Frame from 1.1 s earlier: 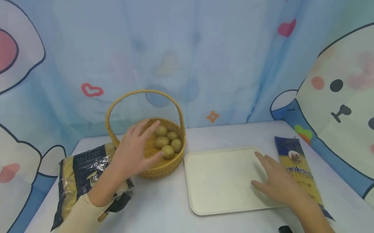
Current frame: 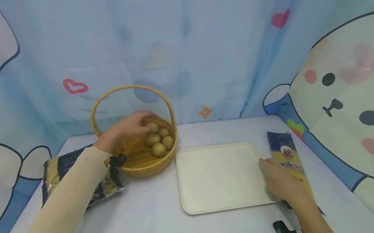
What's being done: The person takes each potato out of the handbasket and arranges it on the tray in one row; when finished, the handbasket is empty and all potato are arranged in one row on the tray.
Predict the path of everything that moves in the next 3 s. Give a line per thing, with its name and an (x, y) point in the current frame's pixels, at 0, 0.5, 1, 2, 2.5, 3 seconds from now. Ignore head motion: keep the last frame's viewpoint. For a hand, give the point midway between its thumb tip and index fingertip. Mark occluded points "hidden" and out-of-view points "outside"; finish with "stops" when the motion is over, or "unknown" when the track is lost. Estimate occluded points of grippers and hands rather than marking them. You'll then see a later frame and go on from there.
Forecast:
yellow-brown potato: (153, 139) (154, 140) (154, 139) (156, 132) (168, 131) (185, 135)
left hand: (166, 123) (167, 133) (167, 139) (168, 130) (181, 131) (197, 134)

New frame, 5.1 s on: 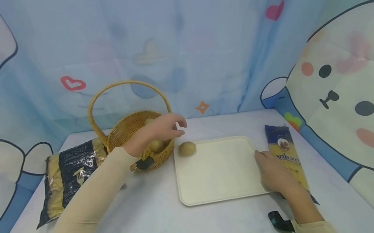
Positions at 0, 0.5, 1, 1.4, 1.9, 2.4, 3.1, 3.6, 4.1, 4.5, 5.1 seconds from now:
yellow-brown potato: (149, 122) (151, 124) (152, 125) (152, 126) (151, 128) (151, 125) (158, 122) (171, 121) (179, 125) (190, 125) (205, 135)
left hand: (195, 130) (171, 123) (165, 124) (165, 125) (163, 126) (162, 123) (170, 122) (184, 121) (191, 125) (202, 124) (216, 134)

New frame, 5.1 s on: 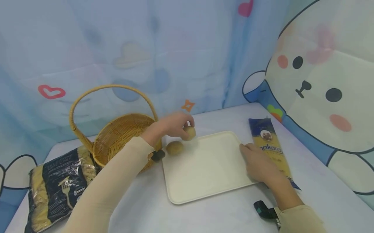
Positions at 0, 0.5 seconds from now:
yellow-brown potato: (189, 133) (191, 140)

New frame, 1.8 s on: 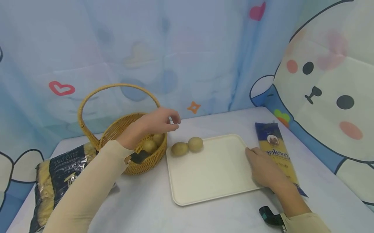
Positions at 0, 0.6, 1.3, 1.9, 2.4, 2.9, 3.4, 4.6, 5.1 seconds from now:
yellow-brown potato: hidden (155, 130) (155, 131) (155, 130) (149, 132) (147, 130) (158, 130) (201, 132) (214, 136)

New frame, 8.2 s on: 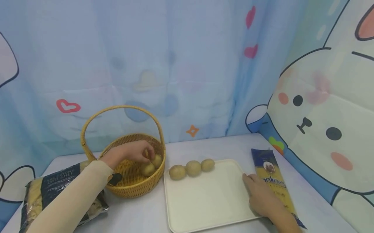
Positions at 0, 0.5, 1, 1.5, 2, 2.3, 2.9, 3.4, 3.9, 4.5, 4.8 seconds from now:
yellow-brown potato: (148, 169) (148, 169) (148, 168) (148, 167) (152, 155) (158, 150) (165, 155) (177, 153) (194, 154) (215, 155) (226, 158)
left hand: (163, 160) (162, 168) (161, 167) (161, 165) (163, 153) (169, 149) (176, 153) (187, 151) (205, 153) (226, 153) (236, 155)

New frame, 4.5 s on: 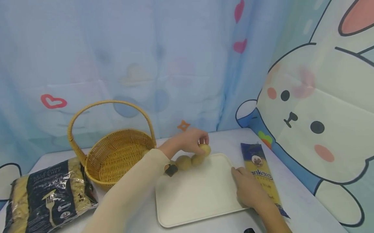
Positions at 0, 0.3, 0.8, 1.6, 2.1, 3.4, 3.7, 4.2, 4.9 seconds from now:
yellow-brown potato: (198, 160) (198, 160) (198, 160) (204, 170) (200, 169) stops
yellow-brown potato: (204, 150) (215, 153) (212, 157) (208, 157) stops
left hand: (215, 147) (225, 150) (223, 154) (218, 155) (219, 154) (192, 142) (176, 139) (159, 141) (161, 155)

